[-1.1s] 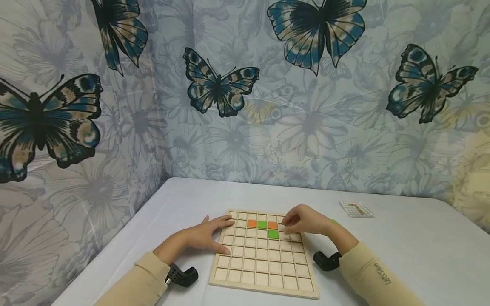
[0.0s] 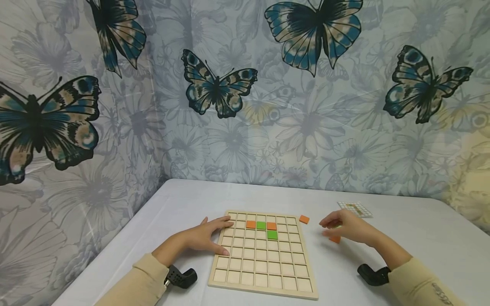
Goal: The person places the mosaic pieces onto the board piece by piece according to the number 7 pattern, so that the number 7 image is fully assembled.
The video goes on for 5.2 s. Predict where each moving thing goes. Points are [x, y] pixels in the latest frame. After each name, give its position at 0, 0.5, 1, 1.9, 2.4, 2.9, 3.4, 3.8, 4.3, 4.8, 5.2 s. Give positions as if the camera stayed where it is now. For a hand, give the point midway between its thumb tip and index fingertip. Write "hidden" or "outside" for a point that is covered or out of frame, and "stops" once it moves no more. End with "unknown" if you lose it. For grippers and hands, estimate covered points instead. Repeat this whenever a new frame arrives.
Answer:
orange square tile: [335, 240] [335, 240] [335, 240] [334, 238] [331, 239] [328, 238] [320, 235] [308, 234] [294, 233] [284, 236] [277, 241]
right hand: [328, 232] [336, 234] [342, 238] [343, 242] [340, 243] [337, 241] [327, 239] [314, 236] [301, 235] [291, 237] [283, 243]

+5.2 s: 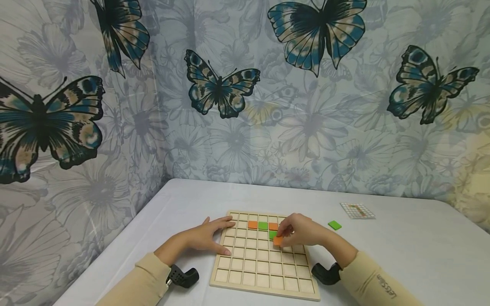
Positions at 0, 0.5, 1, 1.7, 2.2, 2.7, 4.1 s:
right hand: [285, 243] [282, 245] [282, 247] [301, 226] [321, 219] [337, 219] [342, 228]

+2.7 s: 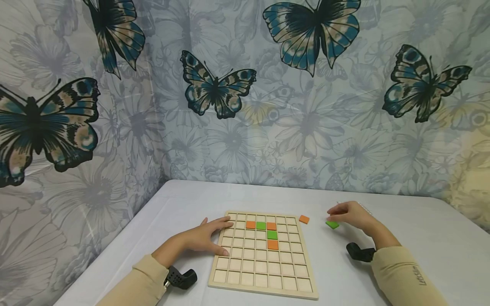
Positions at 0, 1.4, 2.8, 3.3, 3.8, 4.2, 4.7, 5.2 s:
green square tile: [332, 224] [331, 223] [315, 220] [301, 222] [291, 227] [284, 232] [276, 240] [272, 246]
right hand: [334, 218] [340, 226] [322, 223] [307, 224] [296, 229] [290, 235] [282, 242] [277, 249]

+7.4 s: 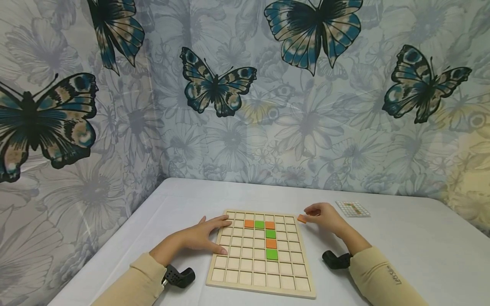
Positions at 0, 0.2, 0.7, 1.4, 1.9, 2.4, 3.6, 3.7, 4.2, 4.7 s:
orange square tile: [302, 219] [302, 218] [302, 218] [304, 218] [299, 215] [296, 218] [277, 248] [276, 252] [273, 264] [272, 266]
right hand: [310, 217] [311, 219] [311, 219] [313, 221] [308, 218] [304, 222] [285, 250] [284, 254] [280, 266] [279, 269]

